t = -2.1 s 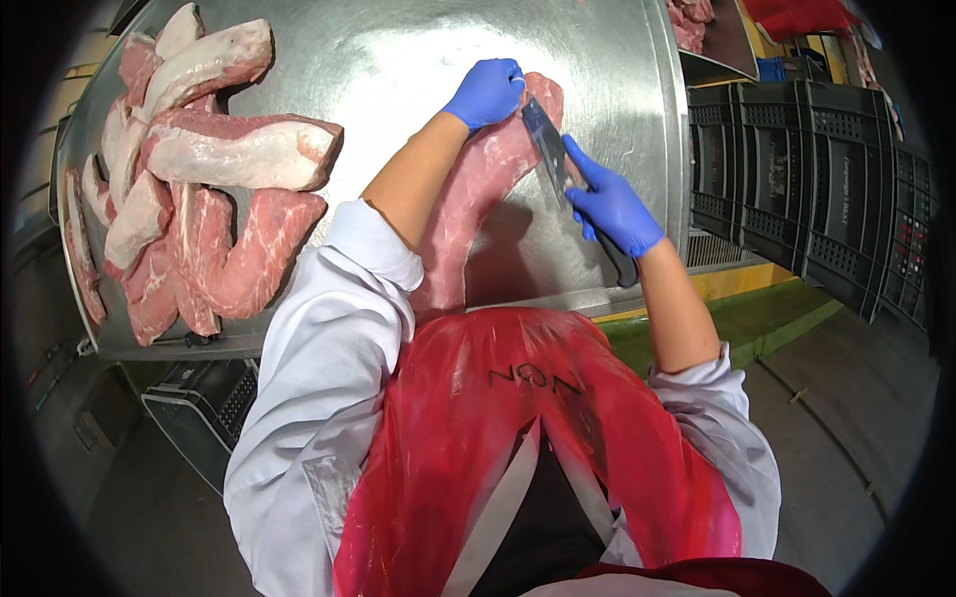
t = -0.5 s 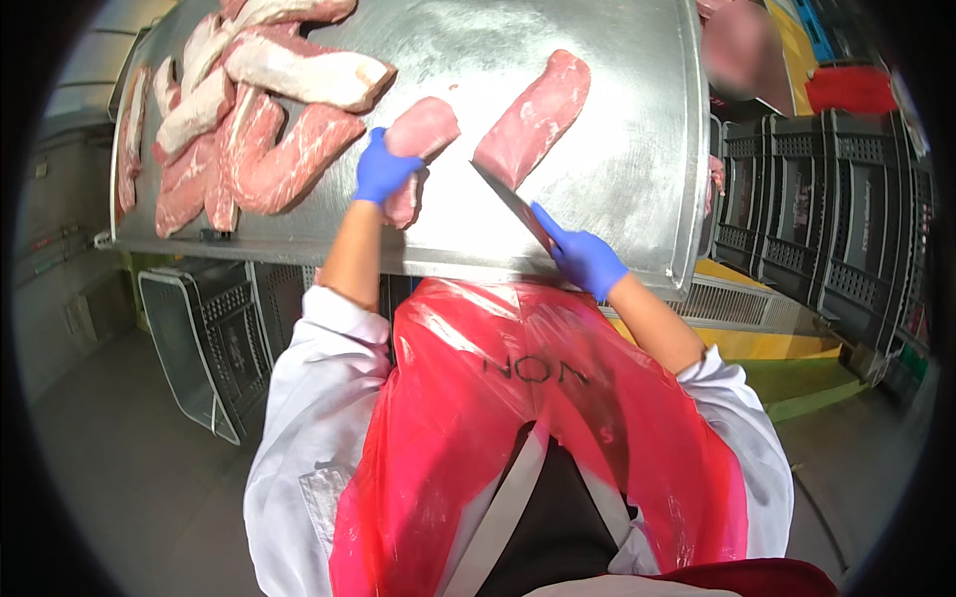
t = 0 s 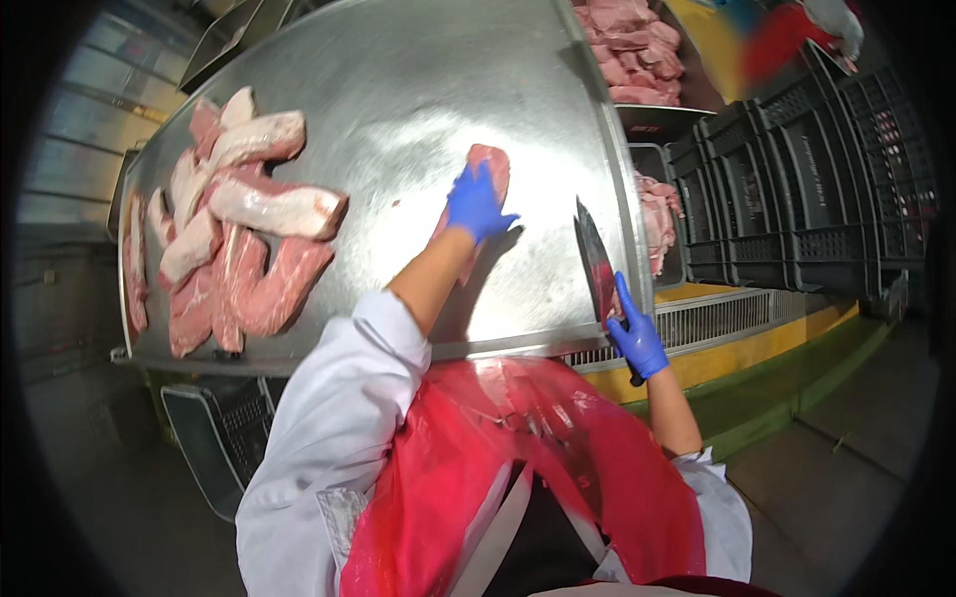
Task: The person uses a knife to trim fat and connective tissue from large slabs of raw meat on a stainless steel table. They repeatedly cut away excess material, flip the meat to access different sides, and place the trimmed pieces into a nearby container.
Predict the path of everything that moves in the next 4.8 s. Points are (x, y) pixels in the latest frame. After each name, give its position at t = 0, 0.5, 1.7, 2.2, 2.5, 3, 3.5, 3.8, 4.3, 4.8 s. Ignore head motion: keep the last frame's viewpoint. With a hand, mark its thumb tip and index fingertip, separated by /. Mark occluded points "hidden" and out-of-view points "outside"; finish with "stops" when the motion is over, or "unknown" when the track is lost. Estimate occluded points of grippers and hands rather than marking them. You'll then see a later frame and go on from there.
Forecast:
black-handled butcher knife: (603, 287) (608, 281) (629, 287) (608, 230) (522, 156) (489, 124) (496, 195) (496, 176) (478, 222) (513, 365)
trimmed pink pork loin: (475, 201) (569, 51) hidden hidden hidden hidden hidden hidden hidden hidden
long pork loin with fat cap: (278, 207) (278, 207) (422, 242) (416, 224) (442, 208) (447, 207) (449, 210) (449, 206) (443, 230) (448, 212)
left hand: (505, 208)/(476, 153) (532, 92)/(524, 47) (422, 222)/(385, 190) (399, 141)/(393, 131) (449, 136)/(425, 106) (461, 136)/(450, 107) (460, 131)/(453, 104) (456, 200)/(450, 161) (452, 190)/(453, 156) (474, 192)/(446, 151)
right hand: (612, 325)/(621, 279) (610, 322)/(625, 275) (615, 312)/(643, 277) (608, 258)/(620, 216) (521, 164)/(531, 131) (492, 126)/(492, 99) (492, 187)/(499, 156) (491, 170)/(499, 139) (476, 227)/(490, 191) (537, 404)/(540, 356)

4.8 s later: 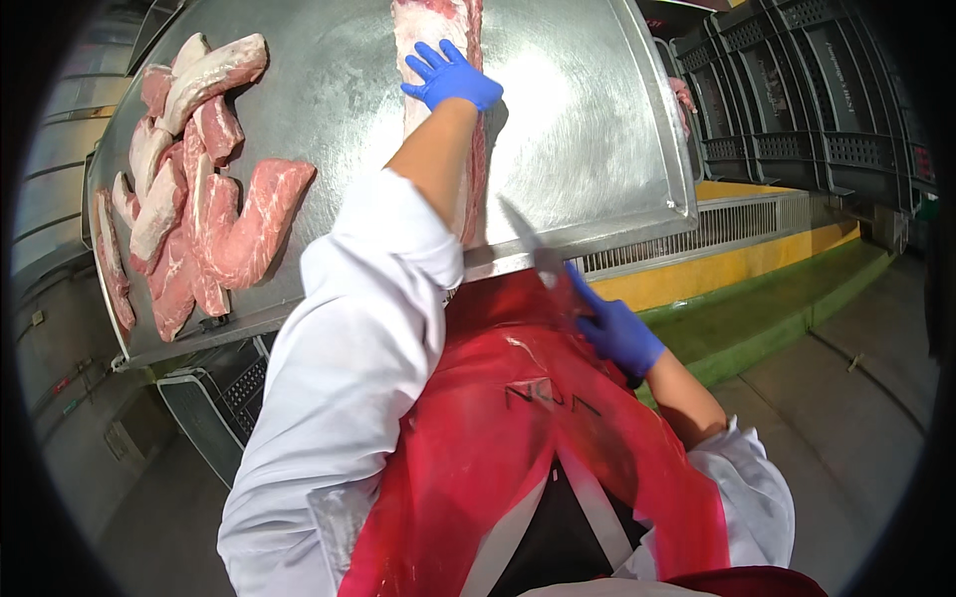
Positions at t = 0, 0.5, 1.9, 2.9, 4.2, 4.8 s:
black-handled butcher knife: (548, 269) (688, 220) (459, 238) (447, 212) (464, 96) (561, 46)
long pork loin with fat cap: (445, 104) (451, 83) (451, 138) stops
long reddish meat strip: hidden hidden (347, 134) (244, 458) (346, 377) (346, 377)
left hand: (473, 79)/(434, 39) (412, 72)/(422, 58) outside (171, 525)/(155, 503) (412, 249)/(382, 240) (453, 117)/(438, 130)
right hand: (582, 313)/(579, 255) (688, 242)/(701, 192) (469, 241)/(443, 193) (464, 209)/(417, 178) (484, 96)/(435, 82) (609, 82)/(559, 32)

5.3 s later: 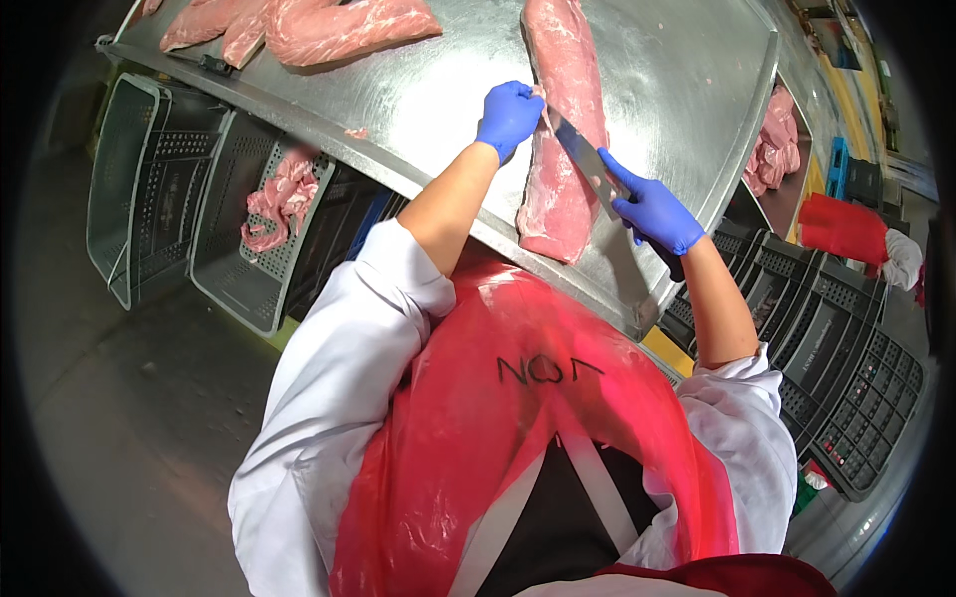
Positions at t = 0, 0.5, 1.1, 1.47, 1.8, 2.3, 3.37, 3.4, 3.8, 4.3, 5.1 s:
black-handled butcher knife: (606, 182) (587, 169) (599, 212) (590, 216) (580, 235) (569, 325) (550, 299) (550, 296) (585, 276) (659, 325) (644, 345)
long pork loin with fat cap: (568, 127) (568, 127) (568, 127) (568, 127) (568, 127) (568, 127) (568, 127) (568, 127) (568, 127) (577, 135) (593, 98)
thin strip of connective tissue: (542, 107) (541, 117) (539, 131) (534, 123) (533, 127) (475, 136) (509, 231) (513, 234) (732, 328) hidden hidden
left hand: (546, 97)/(546, 100) (584, 88)/(580, 88) (570, 80)/(566, 83) (566, 69)/(564, 71) (557, 59)/(553, 62) (438, 58)/(431, 57) (522, 218)/(515, 213) (529, 226)/(520, 221) (768, 335)/(767, 306) (569, 185)/(596, 174) (587, 89)/(599, 56)
right hand: (610, 191)/(596, 147) (583, 182)/(579, 133) (611, 231)/(595, 182) (610, 236)/(586, 188) (600, 254)/(583, 205) (591, 365)/(591, 315) (559, 314)/(559, 267) (562, 318)/(561, 270) (586, 300)/(598, 248) (648, 338)/(673, 309) (628, 362)/(656, 344)

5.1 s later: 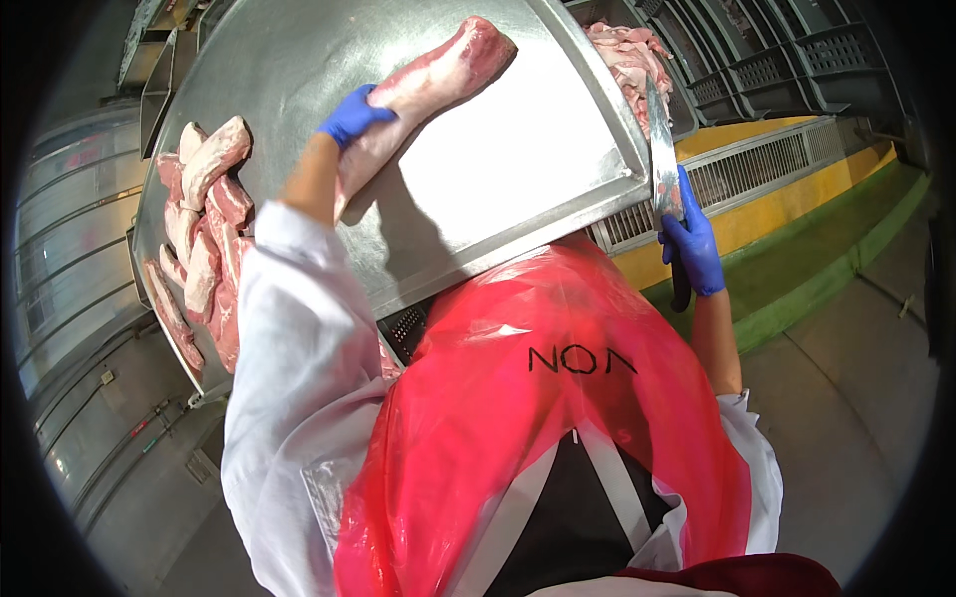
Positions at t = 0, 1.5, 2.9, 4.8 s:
black-handled butcher knife: (665, 187) (506, 89) (458, 152) (385, 228)
long pork loin with fat cap: (411, 104) (371, 151) (376, 163) (376, 163)
long strip of white fat: hidden hidden (419, 82) (359, 136)
left hand: (391, 116)/(371, 88) (423, 93)/(409, 92) (434, 61)/(433, 60) (400, 5)/(377, 14)
right hand: (667, 219)/(677, 170) (508, 107)/(509, 56) (475, 171)/(467, 154) (374, 236)/(374, 200)

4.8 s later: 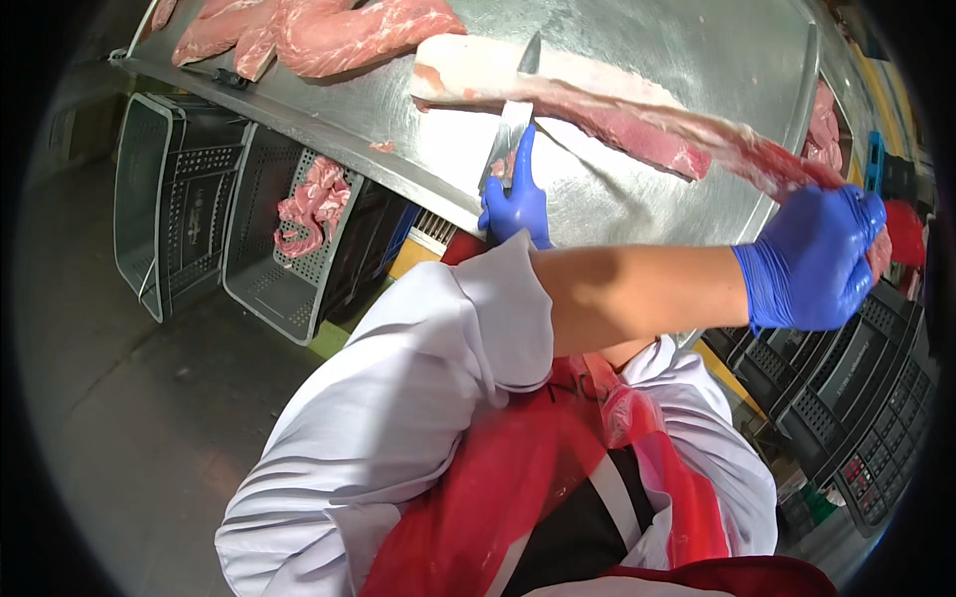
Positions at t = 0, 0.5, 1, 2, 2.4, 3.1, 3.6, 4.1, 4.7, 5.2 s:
black-handled butcher knife: (511, 137) (478, 80) (407, 143) (626, 274) (564, 181) (718, 249) (708, 192) (853, 311) (694, 157) (645, 166)
long pork loin with fat cap: (560, 101) (560, 101) (560, 101) (560, 101) (560, 101) (560, 101) (560, 101) (575, 76) (585, 92) (589, 91)
long strip of white fat: (702, 134) (675, 112) (676, 79) (642, 189) (665, 208) (689, 218) (656, 191) (842, 298) hidden hidden
left hand: (864, 256)/(862, 238) (896, 272)/(894, 266) unknown
right hand: (500, 132)/(531, 107) (461, 101)/(477, 82) (406, 123)/(418, 105) (630, 309)/(638, 256) (589, 227)/(574, 178) (714, 242)/(744, 235) (719, 188)/(738, 180) (872, 298)/(883, 286) (685, 173)/(712, 150) (652, 159)/(682, 139)

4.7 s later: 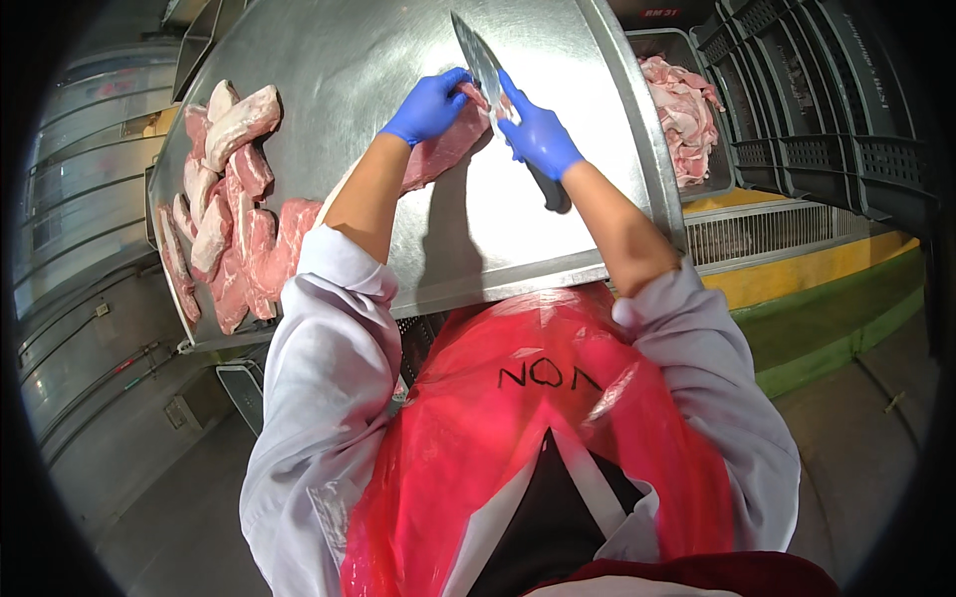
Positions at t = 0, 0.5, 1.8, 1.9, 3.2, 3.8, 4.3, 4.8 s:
black-handled butcher knife: (502, 107) (485, 156) (446, 173) (447, 170) (391, 230) (374, 263) (302, 212) (394, 291)
long pork loin with fat cap: (418, 152) (414, 153) (391, 170) stops
long strip of white fat: (472, 93) (462, 76) (413, 115) (408, 120) (322, 179) (265, 206) (221, 197) (367, 149)
left hand: (464, 94)/(470, 84) (473, 71)/(480, 65) (483, 69)/(481, 61) (489, 72)/(484, 63) (353, 76)/(323, 69) (170, 98)/(152, 116) unknown
right hand: (507, 127)/(512, 81) (478, 149)/(489, 103) (454, 212)/(449, 183) (437, 186)/(438, 154) (377, 228)/(379, 198) (360, 255)/(365, 239) (332, 264)/(330, 245) (409, 312)/(374, 285)

